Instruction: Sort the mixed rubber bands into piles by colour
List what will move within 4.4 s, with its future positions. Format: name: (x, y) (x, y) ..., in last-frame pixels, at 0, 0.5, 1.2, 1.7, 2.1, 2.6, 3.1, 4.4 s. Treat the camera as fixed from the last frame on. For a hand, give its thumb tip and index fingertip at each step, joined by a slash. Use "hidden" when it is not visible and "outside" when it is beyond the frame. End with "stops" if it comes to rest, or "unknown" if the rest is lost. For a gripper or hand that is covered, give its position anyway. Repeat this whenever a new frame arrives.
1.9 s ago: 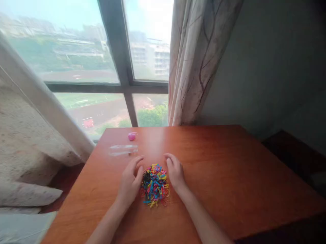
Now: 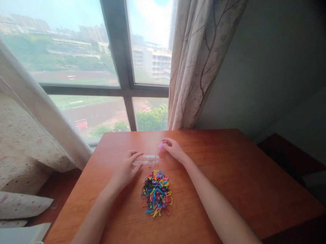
clear plastic bottle: (146, 160) (154, 160) stops
left hand: (141, 163)/(143, 155) (150, 162)/(151, 154) (149, 163)/(150, 153) (148, 165)/(149, 155) (148, 163)/(148, 153) (147, 164)/(146, 152) (143, 185)/(140, 183) (146, 209)/(142, 213)
right hand: (162, 146)/(160, 142) (163, 152)/(159, 145) (161, 150)/(158, 146) (171, 147)/(169, 144) (178, 151)/(176, 148) (178, 156)/(176, 152) (175, 179)/(172, 176) (175, 205)/(172, 205)

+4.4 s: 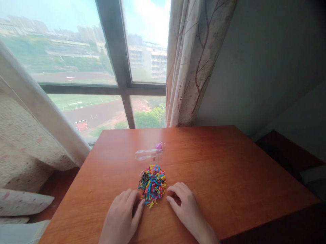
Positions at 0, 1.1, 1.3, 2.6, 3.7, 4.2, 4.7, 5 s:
yellow rubber band: hidden hidden hidden hidden (155, 200) (166, 185) (180, 169) (176, 165)
left hand: (143, 202)/(139, 205) (141, 180)/(141, 184) (142, 181)/(143, 184) stops
right hand: (171, 198)/(168, 198) (168, 183)/(165, 187) (169, 184)/(165, 188) (162, 205)/(160, 206) (159, 202)/(157, 206) (171, 188)/(169, 192) (184, 170)/(183, 174) (180, 167)/(178, 169)

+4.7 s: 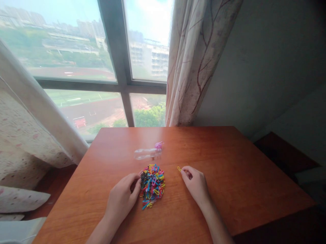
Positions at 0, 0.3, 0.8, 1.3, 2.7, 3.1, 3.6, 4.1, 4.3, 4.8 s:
left hand: (140, 181)/(141, 182) (140, 181)/(141, 182) (140, 181)/(142, 182) (140, 181)/(142, 182) (139, 189)/(140, 191) (140, 188)/(141, 190) (143, 197)/(146, 196) (141, 207)/(144, 207) (141, 207)/(144, 207) (141, 209)/(143, 211)
right hand: (183, 170)/(182, 174) (179, 167)/(177, 170) (179, 168)/(177, 170) (179, 170)/(178, 172) (182, 185)/(180, 187) (183, 185)/(179, 185) (169, 192)/(165, 193) (166, 194)/(162, 195) stops

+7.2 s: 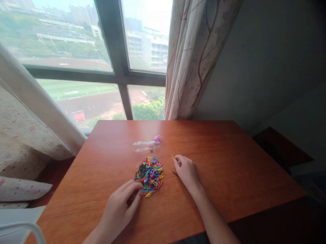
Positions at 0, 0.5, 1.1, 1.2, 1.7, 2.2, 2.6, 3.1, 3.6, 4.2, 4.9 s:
left hand: (140, 192)/(144, 192) (140, 191)/(143, 191) (143, 193)/(146, 189) (143, 193)/(146, 189) (146, 188)/(148, 188) (145, 189)/(146, 185) (147, 188)/(149, 183) (144, 190)/(145, 189) (143, 189)/(145, 185) stops
right hand: (176, 160)/(174, 161) (176, 160)/(173, 161) (166, 181)/(163, 183) (165, 186)/(161, 187) (164, 188)/(160, 190) (164, 188)/(160, 190) (164, 188)/(159, 188) (164, 188)/(159, 189) (164, 188)/(160, 188) (164, 187)/(159, 184) (154, 178)/(153, 177)

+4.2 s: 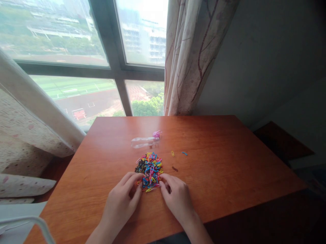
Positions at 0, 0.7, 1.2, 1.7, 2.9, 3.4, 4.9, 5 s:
pink rubber band: hidden (154, 171) (164, 167) (186, 168) stops
left hand: (140, 184)/(144, 178) (141, 184)/(144, 179) (140, 184)/(144, 180) (140, 184)/(144, 179) (146, 190)/(149, 180) (143, 187)/(147, 181) stops
right hand: (163, 182)/(159, 179) (153, 173)/(152, 173) (168, 169)/(166, 170) (189, 169)/(189, 171) (163, 177)/(159, 174) (163, 178)/(159, 178) (155, 186)/(153, 190) (156, 186)/(153, 189)

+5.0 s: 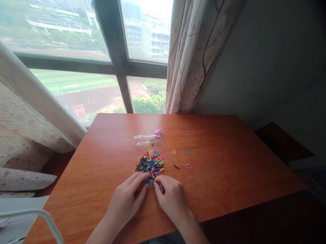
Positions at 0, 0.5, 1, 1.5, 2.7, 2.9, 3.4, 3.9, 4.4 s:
pink rubber band: hidden hidden (157, 181) (156, 179) (190, 166) stops
blue rubber band: hidden hidden (154, 182) (155, 183) (162, 176) (178, 161) (183, 157) (187, 152) (187, 152)
left hand: (145, 185)/(150, 177) (144, 183)/(148, 175) (152, 186)/(152, 182) (149, 185)/(153, 183) (157, 175)/(161, 175) (174, 160)/(176, 162) unknown
right hand: (158, 183)/(155, 187) (157, 184)/(155, 188) (159, 183)/(157, 186) (160, 181)/(158, 185) (192, 167)/(191, 170) (188, 170)/(185, 172) (185, 174)/(182, 176) (183, 175)/(179, 177) (168, 182)/(165, 183)

